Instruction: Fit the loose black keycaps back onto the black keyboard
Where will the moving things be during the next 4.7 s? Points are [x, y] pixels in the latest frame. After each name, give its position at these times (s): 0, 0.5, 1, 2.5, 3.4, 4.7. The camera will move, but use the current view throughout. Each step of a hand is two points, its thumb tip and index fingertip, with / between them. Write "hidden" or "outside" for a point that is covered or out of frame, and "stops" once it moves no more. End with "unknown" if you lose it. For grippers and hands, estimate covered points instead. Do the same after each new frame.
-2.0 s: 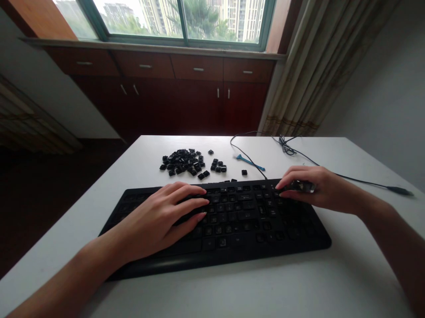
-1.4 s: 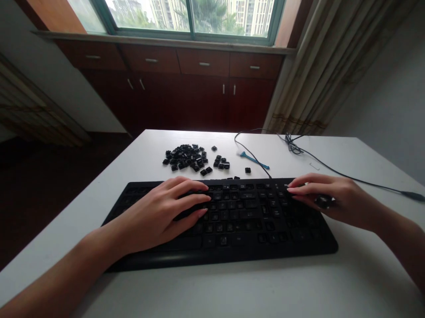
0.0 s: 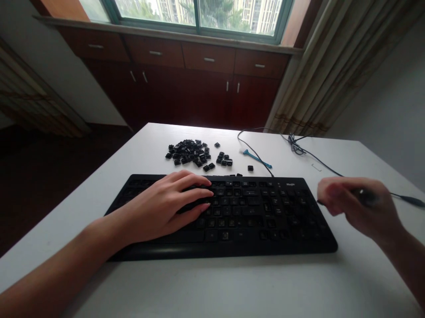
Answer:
black-handled metal tool: [363, 195] [340, 211] [397, 200] [221, 156] hidden [212, 158]
left hand: [202, 206]/[214, 197] [203, 207]/[215, 199] [204, 209]/[214, 200] [203, 212]/[210, 201] [203, 213]/[209, 202] [180, 164]/[191, 154]
right hand: [323, 191]/[333, 212] [327, 194]/[356, 236] [330, 189]/[352, 230] [210, 155]/[222, 154] unknown

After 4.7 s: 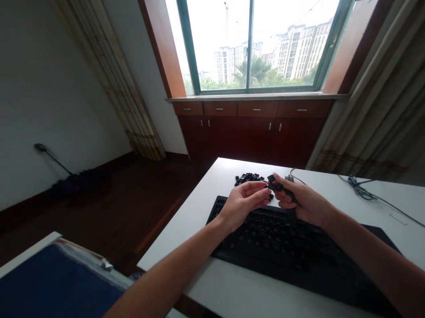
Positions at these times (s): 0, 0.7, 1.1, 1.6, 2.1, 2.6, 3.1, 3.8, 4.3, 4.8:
black-handled metal tool: [290, 190] [297, 200] [297, 192] [301, 194] [306, 186] [308, 194] [300, 207] [295, 207] [290, 200] [299, 193]
square black keycap: [271, 178] [276, 185] hidden hidden hidden hidden hidden hidden hidden hidden
square black keycap: hidden hidden hidden hidden hidden [285, 184] [275, 194] [266, 196] [257, 189] [248, 182]
left hand: [268, 191]/[268, 185] [263, 191]/[264, 185] [263, 191]/[264, 185] [275, 209]/[274, 196] [260, 188]/[260, 180] [240, 172]/[241, 169] [272, 201]/[274, 192] [269, 200]/[269, 191] [268, 206]/[271, 198] [254, 188]/[254, 178]
right hand: [273, 175]/[275, 188] [279, 182]/[276, 194] [282, 194]/[289, 197] [290, 195]/[297, 198] [288, 187]/[292, 191] [287, 179]/[283, 189] [277, 189]/[281, 203] [271, 199]/[275, 207] [271, 198]/[276, 213] [278, 199]/[279, 202]

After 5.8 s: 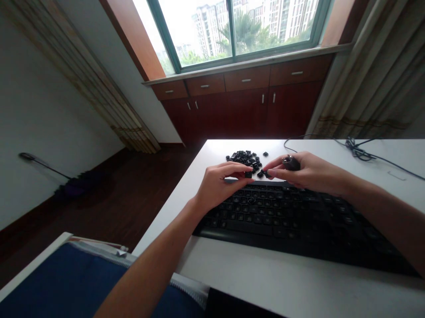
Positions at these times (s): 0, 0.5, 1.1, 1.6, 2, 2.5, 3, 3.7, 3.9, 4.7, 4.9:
black-handled metal tool: [291, 163] [291, 165] [290, 166] [290, 166] [289, 166] [287, 171] [285, 173] [285, 174] stops
square black keycap: [248, 175] [249, 176] [249, 175] hidden hidden hidden [233, 152] [228, 162] [231, 165] [247, 182] [247, 184]
square black keycap: [268, 175] [267, 175] [266, 176] [266, 176] [267, 177] [267, 179] [266, 181] stops
left hand: [252, 181]/[254, 171] [254, 182]/[254, 173] [253, 180]/[255, 172] [251, 178]/[253, 170] [246, 168]/[243, 163] [246, 169]/[245, 161] [231, 156]/[231, 149] [223, 163]/[229, 156] [226, 167]/[232, 159] [249, 187]/[251, 180] [249, 195]/[253, 189]
right hand: [268, 174]/[266, 171] [271, 184]/[263, 173] [268, 182]/[263, 174] [268, 182]/[263, 174] [268, 183]/[265, 177] [270, 184]/[265, 179] [268, 186]/[266, 181] [266, 186]/[266, 182] [266, 185]/[265, 182] [269, 187]/[265, 182] [269, 188]/[265, 183]

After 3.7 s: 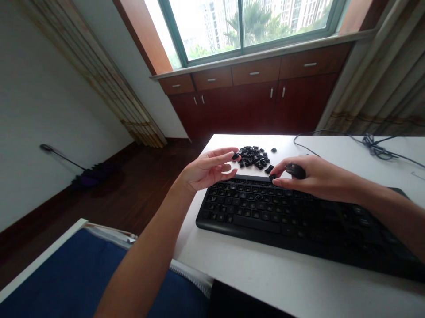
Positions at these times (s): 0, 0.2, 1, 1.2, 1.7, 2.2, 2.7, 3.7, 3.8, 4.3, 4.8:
black-handled metal tool: [296, 170] [295, 171] [295, 172] [293, 173] [293, 179] [292, 181] [294, 180] [312, 154] [310, 164] [267, 175] [265, 153]
square black keycap: [235, 156] [238, 160] [254, 178] [255, 180] [256, 185] [257, 189] hidden hidden hidden hidden hidden
square black keycap: [273, 177] [273, 177] [274, 178] [273, 180] [275, 187] hidden hidden hidden hidden hidden hidden
left hand: [230, 157]/[236, 150] [233, 161]/[240, 153] [257, 183]/[259, 175] [256, 191]/[260, 185] [254, 191]/[262, 189] [256, 192]/[260, 189] [256, 193]/[261, 190] [252, 191]/[257, 182] [250, 182]/[254, 177] [258, 204]/[265, 198] [235, 155]/[233, 152]
right hand: [275, 182]/[274, 178] [274, 182]/[273, 178] [278, 183]/[273, 178] [277, 185]/[273, 180] [279, 193]/[273, 188] [279, 191]/[273, 188] [280, 188]/[272, 189] [278, 155]/[297, 168] [281, 140]/[304, 162] [264, 130]/[290, 152] [230, 154]/[253, 178]

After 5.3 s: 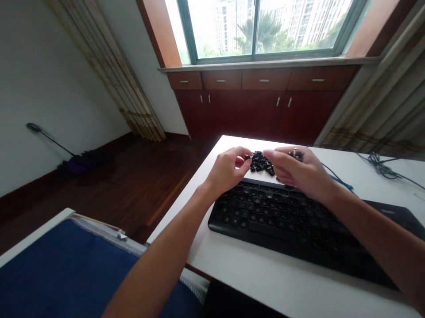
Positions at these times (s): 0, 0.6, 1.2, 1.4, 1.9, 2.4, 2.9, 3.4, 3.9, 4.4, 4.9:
black-handled metal tool: [296, 156] [308, 200] [310, 208] [312, 207] [312, 209] [355, 163] [325, 158] [319, 172] [315, 175] [302, 173] [405, 197]
square black keycap: hidden hidden hidden hidden hidden hidden [268, 160] [280, 173] [279, 177] hidden hidden
left hand: [253, 161]/[254, 157] [265, 181]/[274, 183] [266, 181]/[274, 183] [266, 181]/[274, 183] [266, 181]/[274, 183] [272, 172]/[271, 166] [271, 167]/[272, 155] [281, 183]/[284, 169] [284, 185]/[277, 176] [287, 184]/[280, 176] [290, 202]/[297, 198]
right hand: [268, 157]/[286, 177] [294, 202]/[283, 197] [297, 205]/[292, 204] [297, 203]/[293, 204] [297, 206]/[291, 205] [304, 153]/[324, 186] [296, 151]/[306, 170] [296, 175]/[284, 168] [295, 178]/[287, 175] [283, 182]/[284, 178] [368, 198]/[360, 191]

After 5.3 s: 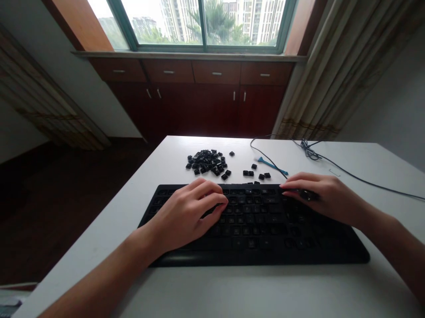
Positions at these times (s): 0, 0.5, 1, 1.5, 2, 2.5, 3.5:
black-handled metal tool: [307, 194] [311, 196] [311, 197] [355, 171] [328, 156] [280, 185] [273, 179]
left hand: [221, 208]/[229, 204] [221, 209]/[227, 207] [221, 208]/[225, 206] [221, 208]/[225, 206] [218, 207]/[225, 204] [214, 206]/[223, 200] [206, 189]/[213, 184]
right hand: [292, 198]/[281, 191] [293, 200]/[284, 195] [295, 199]/[285, 195] [314, 161]/[327, 180] [290, 150]/[307, 176] [268, 179]/[278, 189] [260, 180]/[257, 174]

